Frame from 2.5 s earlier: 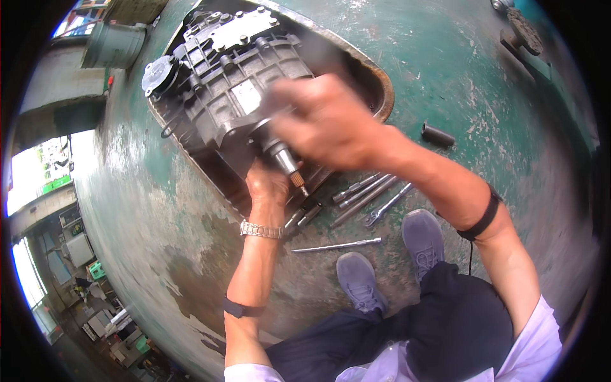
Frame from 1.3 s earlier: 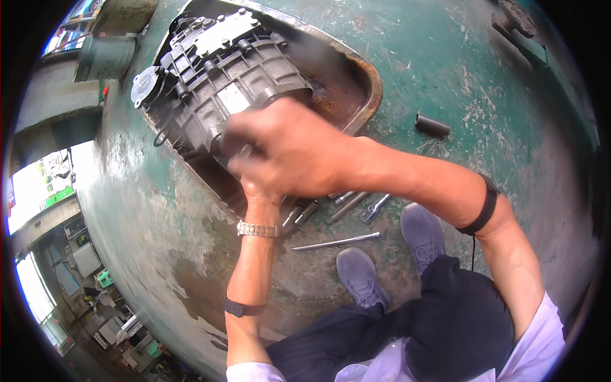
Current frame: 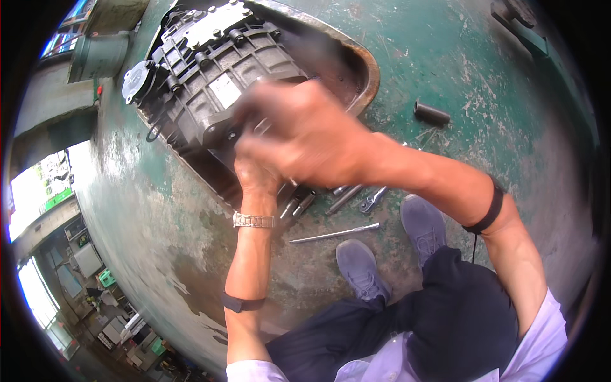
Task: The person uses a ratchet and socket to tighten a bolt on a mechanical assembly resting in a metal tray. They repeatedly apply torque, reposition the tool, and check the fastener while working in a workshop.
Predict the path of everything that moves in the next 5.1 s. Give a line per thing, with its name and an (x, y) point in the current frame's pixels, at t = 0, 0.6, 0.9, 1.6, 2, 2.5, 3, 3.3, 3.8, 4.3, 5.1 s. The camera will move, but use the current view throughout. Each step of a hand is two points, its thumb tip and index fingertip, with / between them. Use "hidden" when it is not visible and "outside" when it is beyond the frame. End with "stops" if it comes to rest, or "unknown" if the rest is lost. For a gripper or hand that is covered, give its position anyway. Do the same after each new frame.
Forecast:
long steel ratchet wrench with socket: (262, 129) (330, 103) (329, 104) (326, 103) (319, 107) (331, 104) (305, 119) (329, 107) (307, 110) (299, 144) (298, 122)
left hand: (247, 135)/(265, 117) (251, 138)/(279, 128) (285, 143)/(285, 136) (299, 144)/(294, 140) (296, 143)/(292, 145) (294, 146)/(292, 147) (299, 150)/(289, 149) (300, 144)/(290, 149) (296, 149)/(288, 153) (291, 146)/(287, 147) (298, 149)/(288, 146)
right hand: (258, 136)/(255, 117) (361, 60)/(359, 55) (365, 56)/(366, 53) (344, 62)/(341, 57) (319, 88)/(316, 74) (361, 57)/(360, 52) (292, 122)/(290, 113) (368, 56)/(365, 53) (302, 102)/(300, 95) (260, 161)/(252, 142) (284, 116)/(280, 99)

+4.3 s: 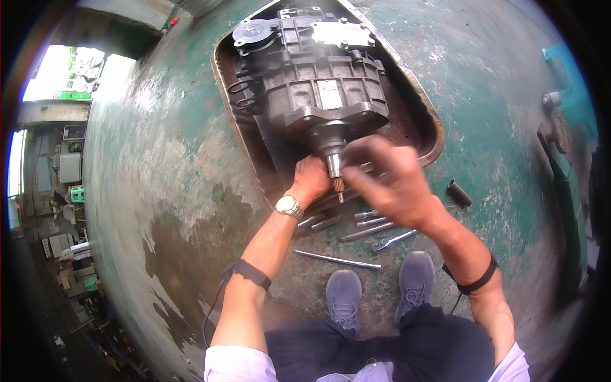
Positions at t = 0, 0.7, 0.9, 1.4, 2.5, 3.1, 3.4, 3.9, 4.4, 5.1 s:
long steel ratchet wrench with socket: (359, 170) (366, 152) (338, 159) (382, 146) (381, 140) (330, 137) (386, 152) (358, 138) (351, 136) (392, 146)
right hand: (350, 167)/(350, 149) (380, 144)/(381, 129) (349, 153)/(348, 141) (404, 132)/(403, 125) (414, 120)/(408, 114) (348, 134)/(345, 123) (434, 127)/(429, 122) (376, 124)/(375, 116) (364, 140)/(366, 125) (427, 128)/(430, 124)

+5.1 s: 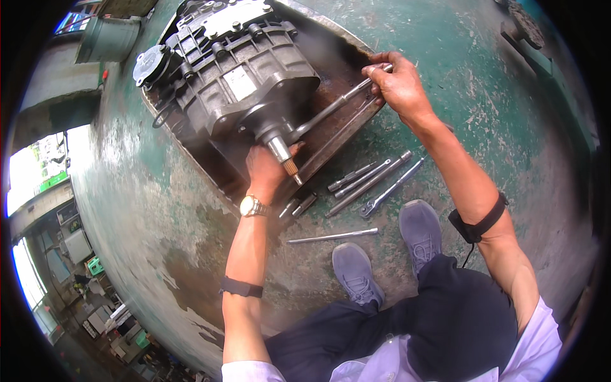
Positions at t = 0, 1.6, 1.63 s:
long steel ratchet wrench with socket: (339, 102) (325, 104) (329, 104)
right hand: (366, 69)/(370, 62) (341, 75)/(332, 74) (355, 65)/(348, 65)

